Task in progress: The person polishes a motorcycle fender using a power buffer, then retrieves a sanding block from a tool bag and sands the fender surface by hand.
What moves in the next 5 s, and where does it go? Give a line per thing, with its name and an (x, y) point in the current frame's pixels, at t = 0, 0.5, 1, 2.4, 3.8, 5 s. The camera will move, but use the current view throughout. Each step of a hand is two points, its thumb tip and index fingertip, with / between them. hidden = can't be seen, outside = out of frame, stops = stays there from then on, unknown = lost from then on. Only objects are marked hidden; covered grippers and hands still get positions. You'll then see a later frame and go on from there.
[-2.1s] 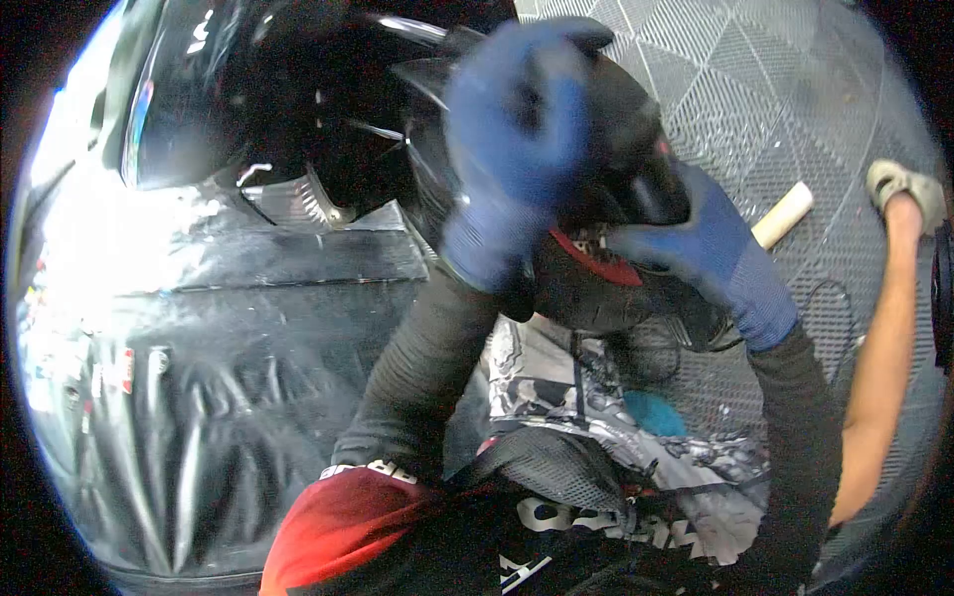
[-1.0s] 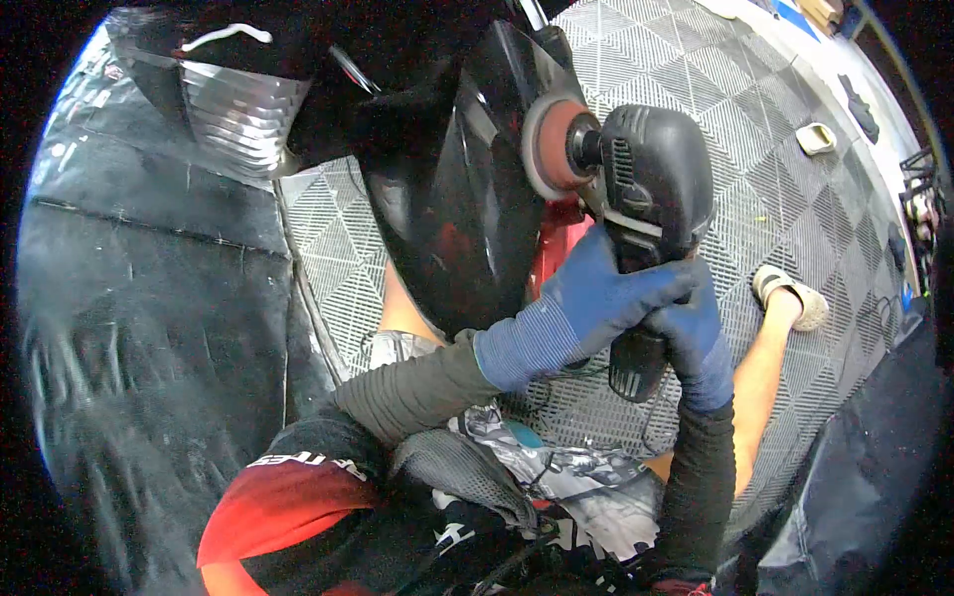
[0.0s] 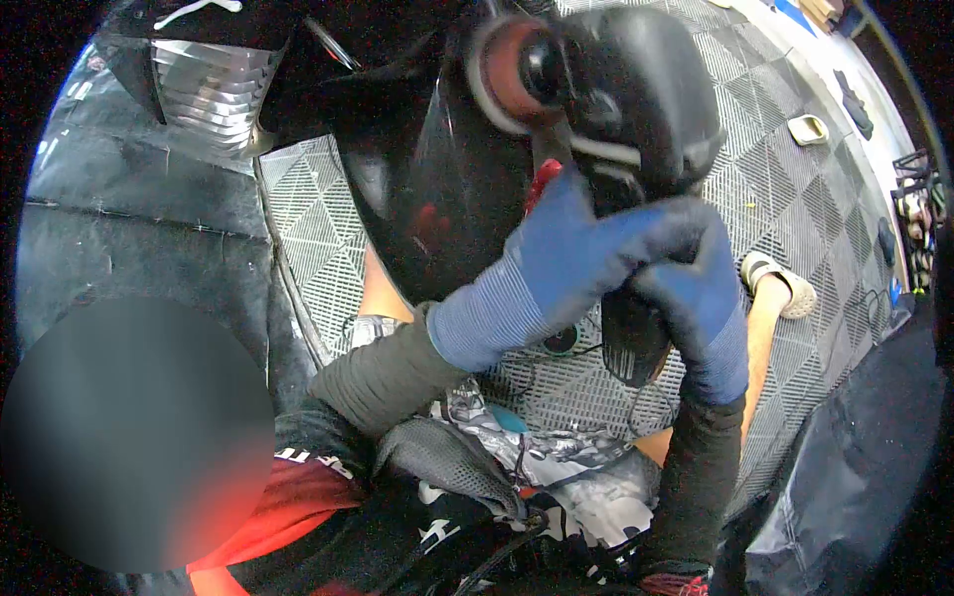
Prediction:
black power buffer with orange pad: (626, 134) (640, 211) (628, 215) (625, 227) (626, 236) (629, 252)
left hand: (673, 219)/(671, 192) (685, 287)/(665, 242) (683, 299)/(670, 255) (665, 311)/(662, 258) (666, 316)/(656, 277) (657, 317)/(650, 280)
right hand: (623, 267)/(629, 202) (624, 325)/(634, 256) (638, 335)/(628, 264) (636, 336)/(637, 272) (629, 336)/(628, 282) (625, 334)/(621, 291)

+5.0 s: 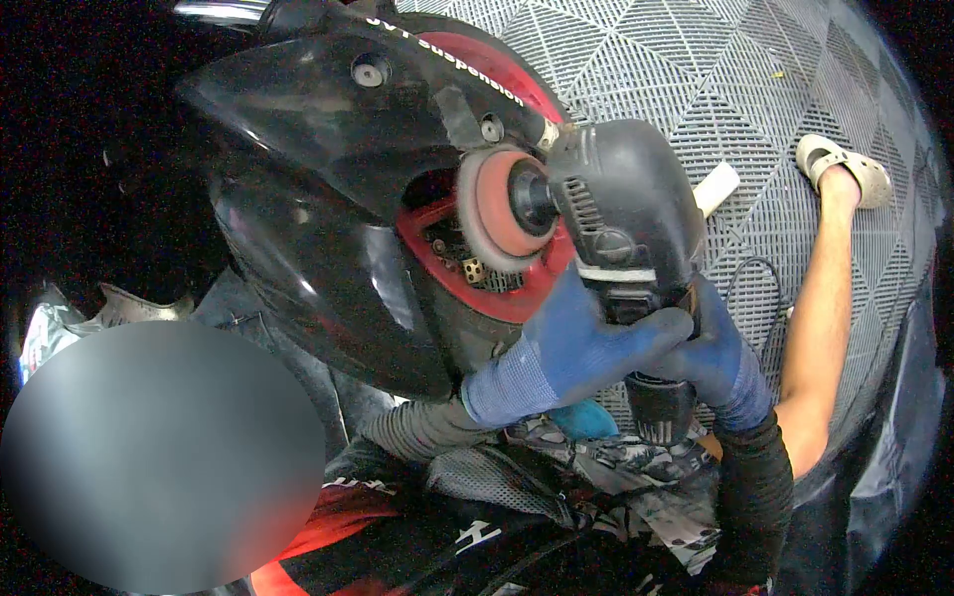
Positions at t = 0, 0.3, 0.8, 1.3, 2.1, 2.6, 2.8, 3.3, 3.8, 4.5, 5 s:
black power buffer with orange pad: (614, 231) (593, 224) (621, 235) (590, 234) (598, 248) (581, 258) (591, 251) (578, 247) (605, 258) (567, 261) (580, 265)
left hand: (676, 327)/(661, 261) (660, 352)/(656, 278) (679, 320)/(665, 268) (648, 365)/(644, 280) (650, 340)/(643, 285) (638, 379)/(623, 281) (640, 370)/(622, 276) (633, 381)/(614, 268) (646, 375)/(640, 289) (618, 383)/(584, 265) (625, 388)/(606, 293)
right hand: (627, 366)/(626, 284) (618, 398)/(612, 290) (624, 358)/(634, 292) (608, 394)/(611, 289) (600, 374)/(628, 303) (596, 404)/(610, 296) (597, 396)/(606, 298) (594, 401)/(602, 294) (597, 400)/(610, 316) (590, 395)/(584, 287) (581, 405)/(592, 305)

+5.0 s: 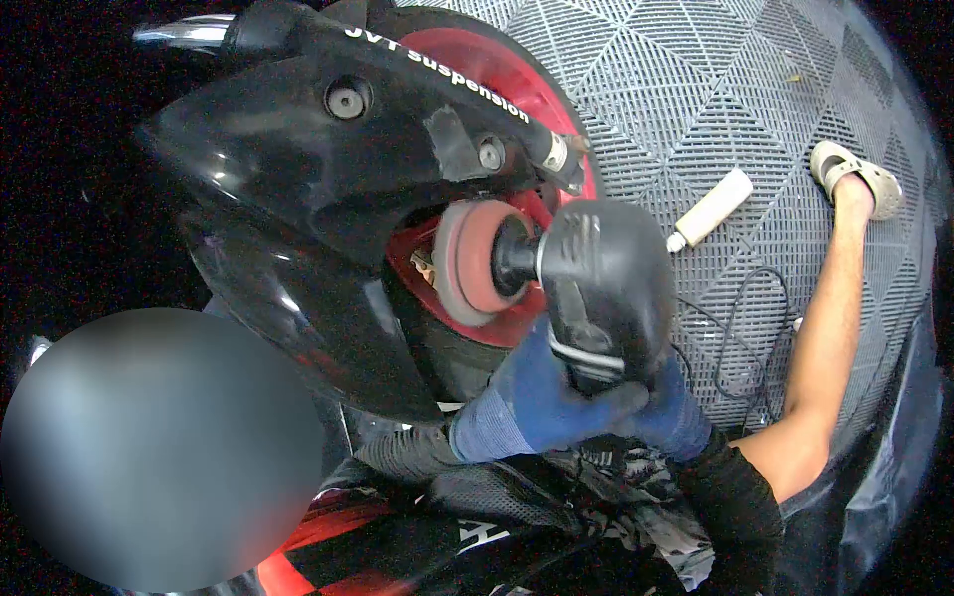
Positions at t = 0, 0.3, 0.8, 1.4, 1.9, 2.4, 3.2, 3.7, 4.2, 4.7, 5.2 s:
black power buffer with orange pad: (590, 286) (593, 285) (614, 292) (602, 277) (559, 280) (676, 339) (695, 320) (677, 362) (656, 348) (633, 406) (627, 358)
cream squeeze bottle of polish: (711, 209) (711, 209) (711, 209) (711, 209) (711, 209) (711, 209) (721, 188) (726, 175) (695, 214) (894, 376) (481, 593)
left hand: (632, 420)/(616, 317) (631, 418)/(613, 304) (645, 387)/(626, 305) (625, 387)/(608, 301) (587, 399)/(597, 317) (678, 405)/(671, 341) (696, 386)/(679, 327) (643, 454)/(655, 355) (642, 416)/(617, 334) (611, 453)/(609, 398) (595, 397)/(595, 364)
right hand: (586, 433)/(600, 324) (591, 432)/(601, 322) (595, 421)/(598, 344) (586, 417)/(596, 342) (571, 432)/(580, 345) (670, 412)/(647, 383) (653, 278)/(660, 252) (720, 213)/(744, 202) (710, 250)/(697, 237) (861, 267)/(853, 168) (428, 376)/(512, 193)

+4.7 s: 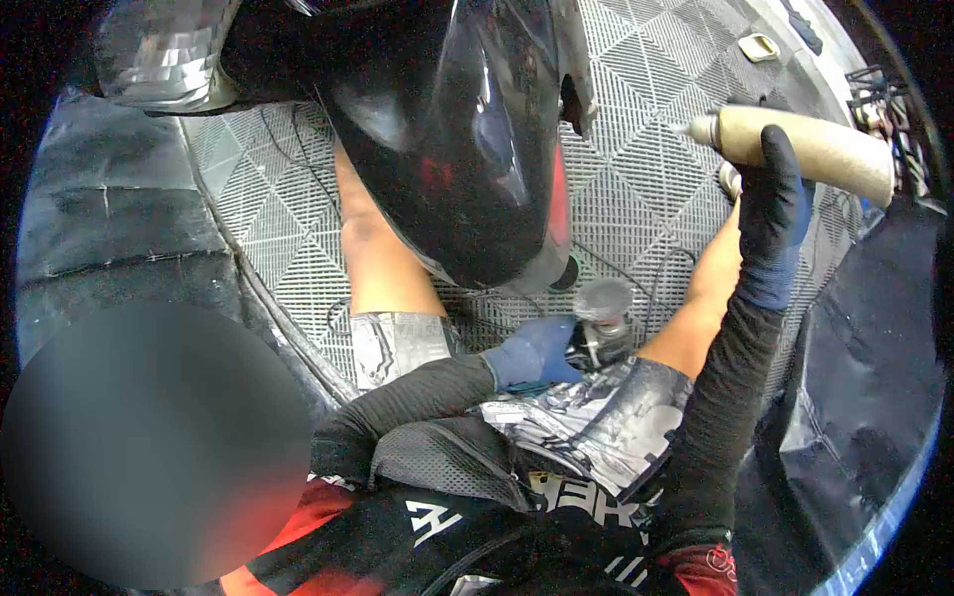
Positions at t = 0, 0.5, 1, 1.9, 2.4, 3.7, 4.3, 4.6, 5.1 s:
black power buffer with orange pad: (599, 331) (575, 308) (565, 310) (566, 308) (580, 313) (666, 152) (677, 100) (643, 113) (671, 120)
cream squeeze bottle of polish: (793, 149) (748, 117) (747, 117) (731, 116) (666, 247) (670, 226) stops
left hand: (585, 375)/(574, 330) (546, 346)/(545, 315) (539, 348)/(536, 318) (544, 355)/(535, 317) (563, 356)/(556, 313) (707, 192)/(679, 155) (725, 126)/(703, 102) (694, 180)/(672, 138) (720, 147)/(702, 129)
right hand: (768, 135)/(760, 113) (701, 76)/(700, 58) (726, 86)/(702, 63) (707, 85)/(683, 63) (653, 241)/(661, 250) (646, 311)/(653, 247) (689, 250)/(683, 198) (653, 268)/(662, 205) (670, 258)/(666, 215)

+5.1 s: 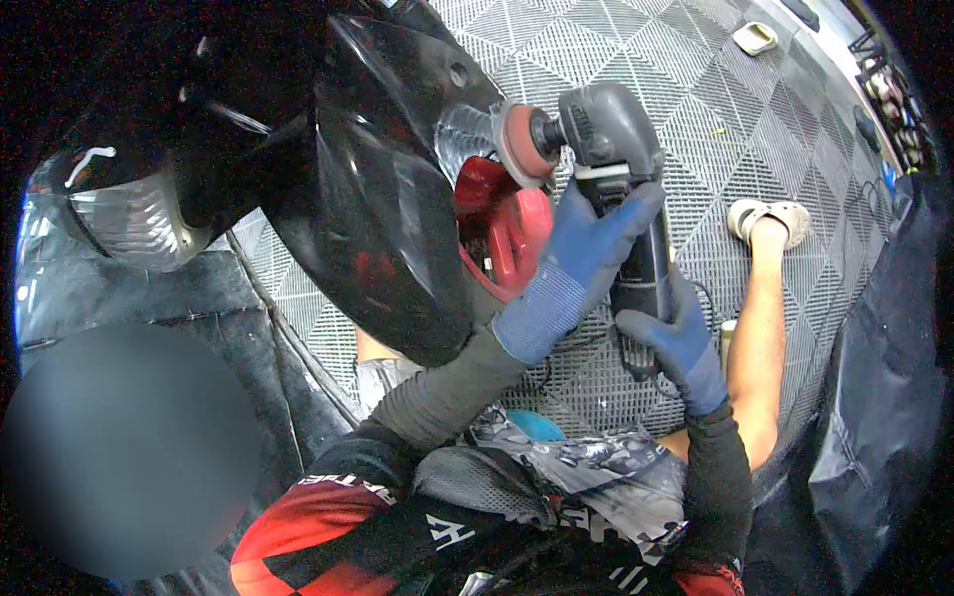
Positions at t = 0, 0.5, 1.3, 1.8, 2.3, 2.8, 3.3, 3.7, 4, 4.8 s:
black power buffer with orange pad: (608, 171) (611, 176) (597, 173) (601, 187) (631, 233) (594, 373) (597, 380) (579, 383) hidden hidden
left hand: (656, 196)/(645, 174) (651, 199)/(638, 175) (648, 209)/(638, 181) (652, 217)/(641, 188) (660, 284)/(639, 232) (577, 387)/(582, 368) (572, 372)/(584, 356) (576, 394)/(579, 374) (556, 388)/(564, 369) (549, 315)/(539, 294)
right hand: (619, 322)/(627, 270) (613, 314)/(639, 269) (600, 311)/(634, 264) (595, 318)/(622, 276) (620, 366)/(636, 331) (529, 171)/(526, 144) (507, 124)/(499, 109) (559, 178)/(564, 151) (650, 492)/(645, 473) (684, 518)/(689, 516)

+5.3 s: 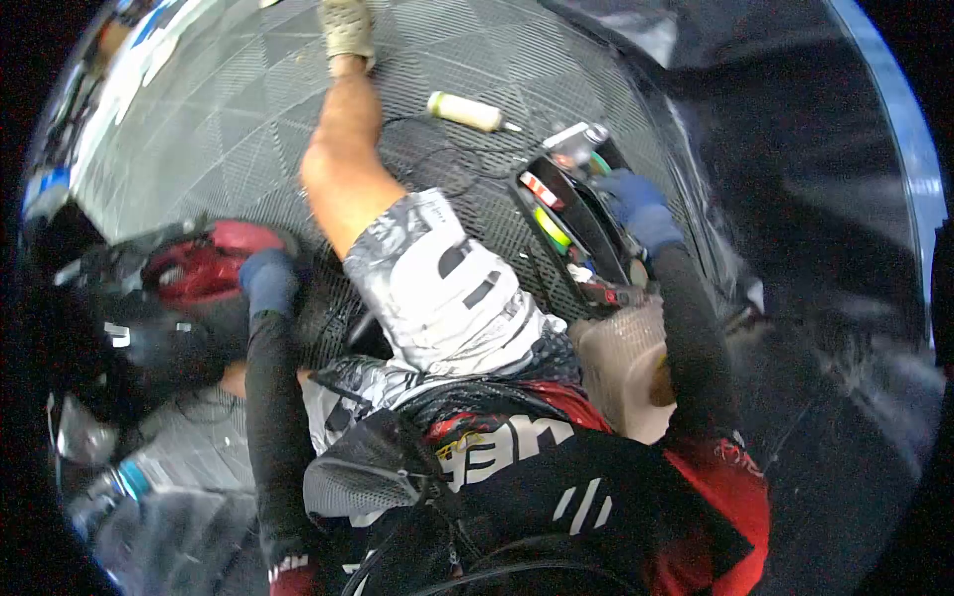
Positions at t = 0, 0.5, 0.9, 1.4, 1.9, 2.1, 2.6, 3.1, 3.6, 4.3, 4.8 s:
small grey sanding block: hidden hidden (660, 168) (245, 295) (136, 284) (137, 287) (146, 286) (150, 291) (157, 287) (153, 294) (153, 294)
left hand: (285, 268)/(280, 268) (292, 263)/(279, 256) (295, 227)/(283, 226) (305, 296)/(298, 303) (199, 291)/(188, 291) (81, 305)/(77, 287) (81, 301)/(79, 293) unknown
right hand: (610, 199)/(598, 186) (625, 202)/(614, 175) (675, 156)/(683, 164) (257, 291)/(231, 284) (137, 276)/(134, 282) (139, 279)/(134, 284) (143, 280)/(141, 279) (149, 285)/(147, 286) (146, 273)/(143, 272) (154, 289)/(146, 282) (145, 288)/(148, 285)

